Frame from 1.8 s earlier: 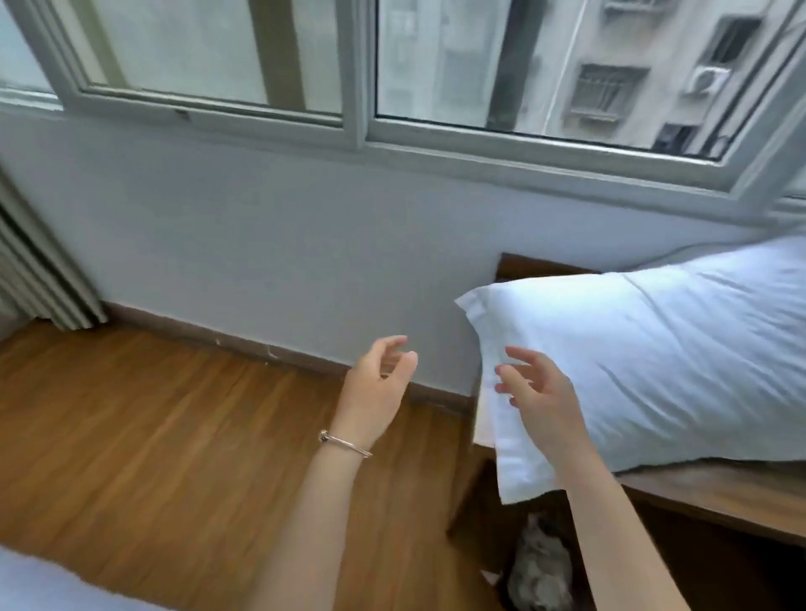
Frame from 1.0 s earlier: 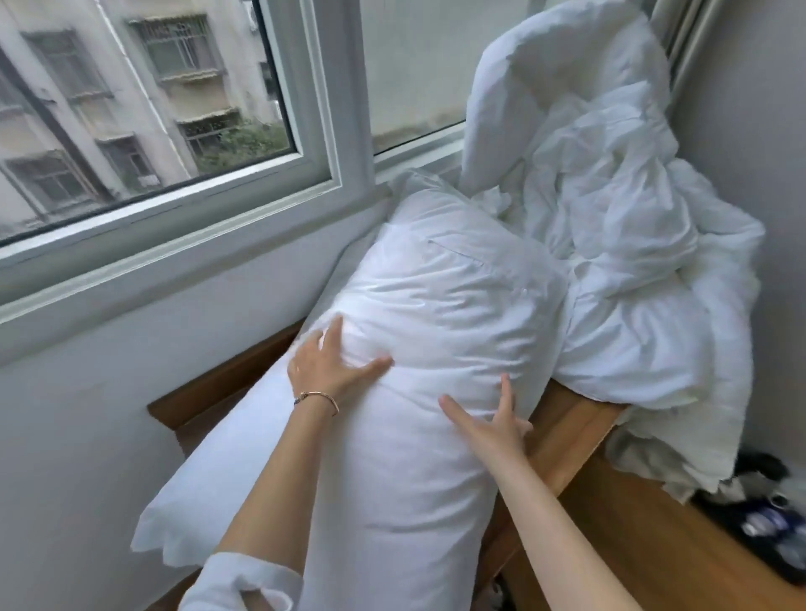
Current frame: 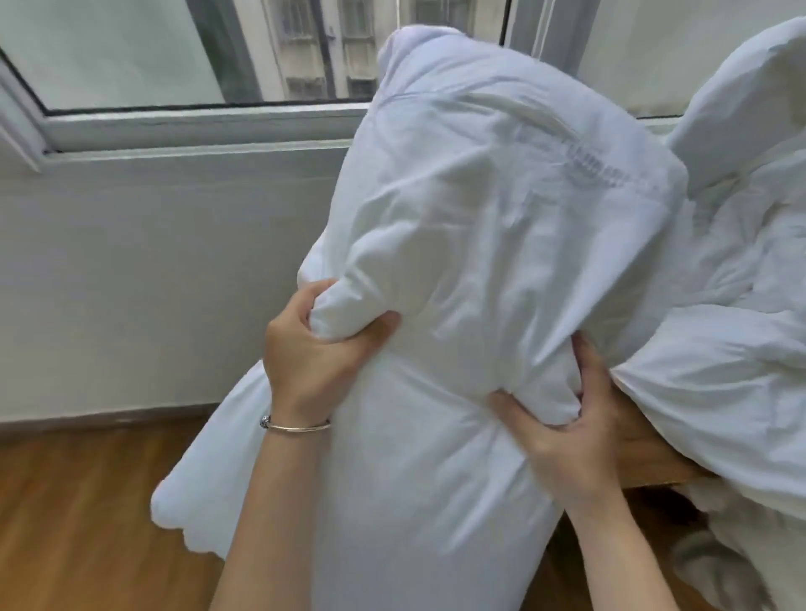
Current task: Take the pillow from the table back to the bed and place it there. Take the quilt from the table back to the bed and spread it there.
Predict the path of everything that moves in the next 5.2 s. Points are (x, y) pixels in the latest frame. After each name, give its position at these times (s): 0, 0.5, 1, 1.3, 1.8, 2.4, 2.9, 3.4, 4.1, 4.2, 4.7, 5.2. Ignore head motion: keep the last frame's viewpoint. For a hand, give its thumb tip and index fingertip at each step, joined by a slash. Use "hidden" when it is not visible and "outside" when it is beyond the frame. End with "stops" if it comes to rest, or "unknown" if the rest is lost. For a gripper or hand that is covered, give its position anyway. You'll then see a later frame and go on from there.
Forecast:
white quilt: (730, 302) (730, 302) (730, 302) (730, 302) (730, 302) (730, 302) (730, 302) (730, 302) (730, 302) (730, 302) (783, 256) (778, 244)
right hand: (493, 397)/(553, 326) outside unknown

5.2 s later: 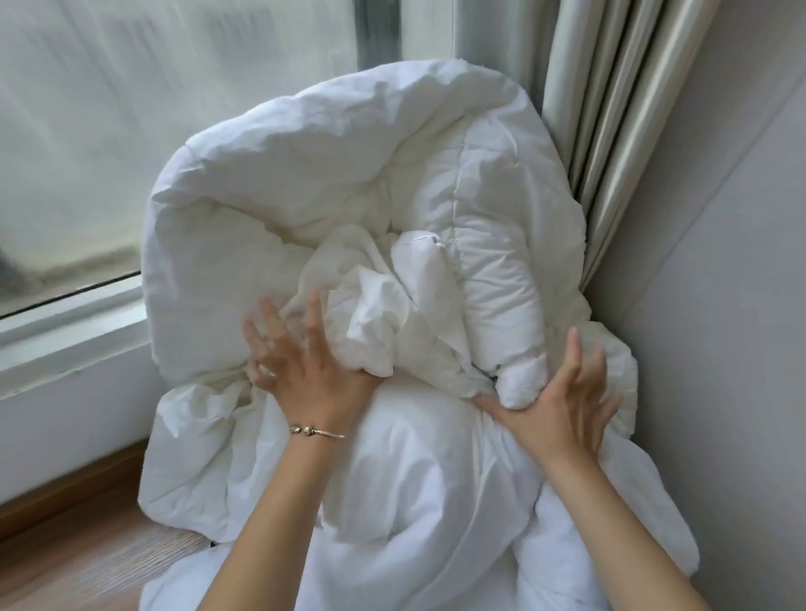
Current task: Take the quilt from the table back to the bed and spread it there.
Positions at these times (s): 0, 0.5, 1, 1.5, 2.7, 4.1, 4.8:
white quilt: (403, 372) (404, 360) (365, 442) hidden hidden hidden hidden
left hand: (393, 357)/(310, 293) (382, 346)/(325, 321) (320, 551)/(214, 504) unknown
right hand: (470, 397)/(576, 330) (464, 362)/(492, 322) (465, 508)/(500, 409) unknown

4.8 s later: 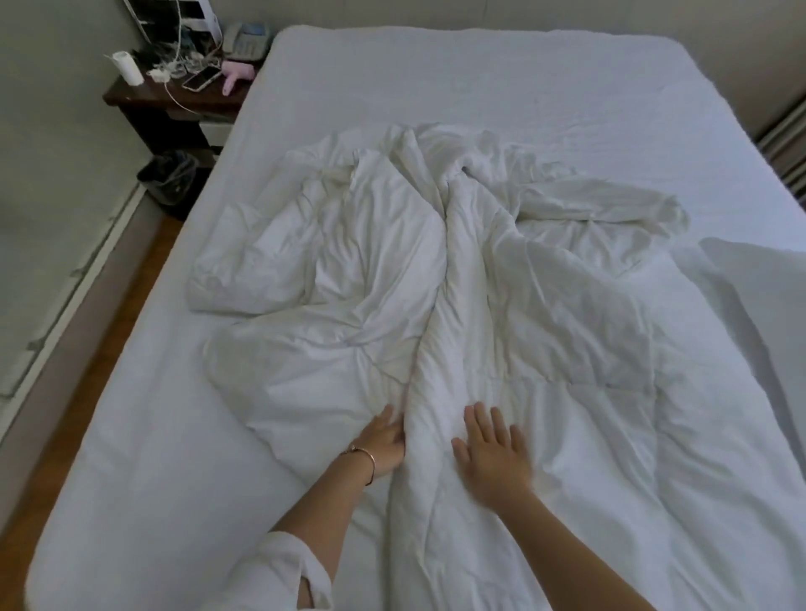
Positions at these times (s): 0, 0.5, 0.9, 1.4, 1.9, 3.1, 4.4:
white pillow: (768, 315) (768, 315) (768, 315) (768, 315) outside outside (766, 8)
white quilt: (441, 353) (462, 156) stops
left hand: (422, 435)/(408, 405) (566, 445)/(546, 392) outside/(801, 481) outside outside outside outside
right hand: (458, 435)/(472, 404) (645, 526)/(633, 478) outside outside outside outside outside

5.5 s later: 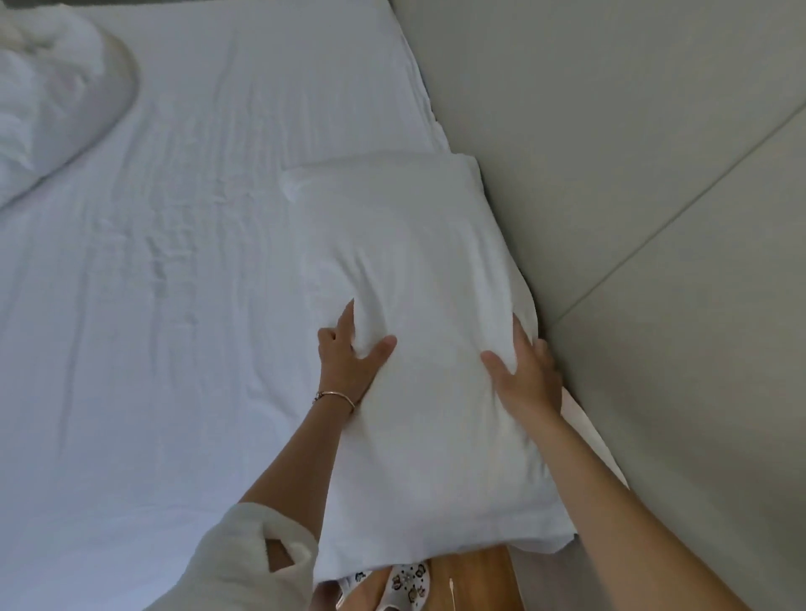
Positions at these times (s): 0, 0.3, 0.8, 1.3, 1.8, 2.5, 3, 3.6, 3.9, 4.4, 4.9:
white pillow: (428, 359) (427, 351) (440, 324) stops
left hand: (395, 336)/(348, 300) (386, 385)/(359, 351) (259, 461)/(275, 451) unknown
right hand: (485, 351)/(514, 318) (490, 369)/(519, 351) (355, 449)/(378, 420) unknown

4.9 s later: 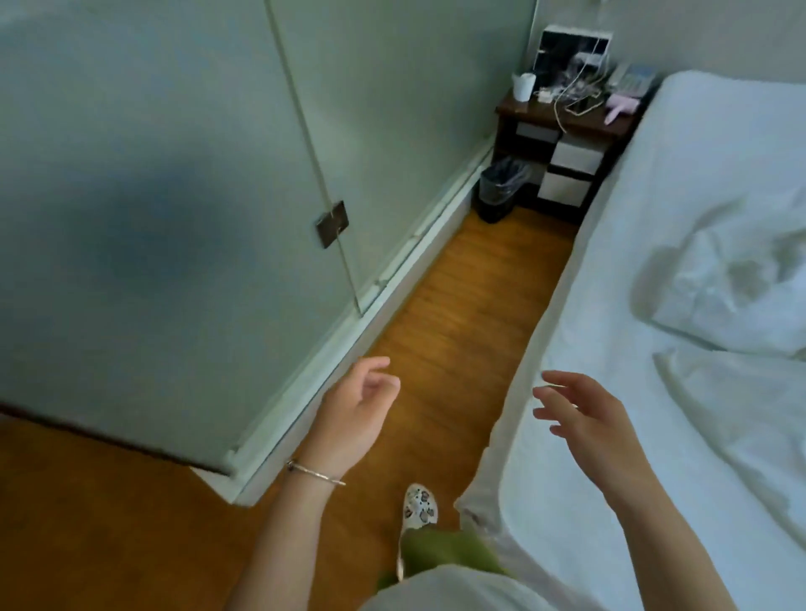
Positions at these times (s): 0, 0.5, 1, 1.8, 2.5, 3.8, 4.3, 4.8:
white quilt: (743, 340) (743, 340) (743, 340) (743, 340) outside outside outside outside
left hand: (397, 371)/(395, 353) (510, 106)/(512, 103) (764, 63)/(776, 61) outside outside outside outside outside
right hand: (540, 384)/(535, 372) (636, 170)/(640, 164) (785, 138)/(793, 132) outside outside outside outside outside

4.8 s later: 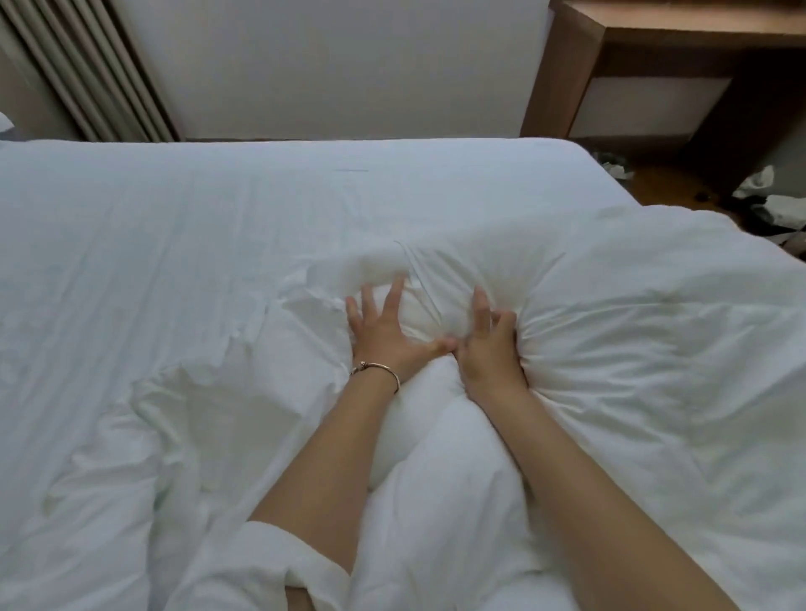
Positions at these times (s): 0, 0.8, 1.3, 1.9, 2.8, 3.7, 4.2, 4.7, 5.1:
white pillow: (516, 277) (511, 313) hidden hidden hidden hidden hidden hidden hidden
white quilt: (466, 454) (482, 510) (482, 510) (482, 510) (482, 510) (482, 510) (482, 510) (482, 510) hidden
left hand: (456, 342)/(399, 275) (461, 539)/(379, 422) unknown
right hand: (452, 337)/(471, 294) (575, 406)/(553, 425) unknown

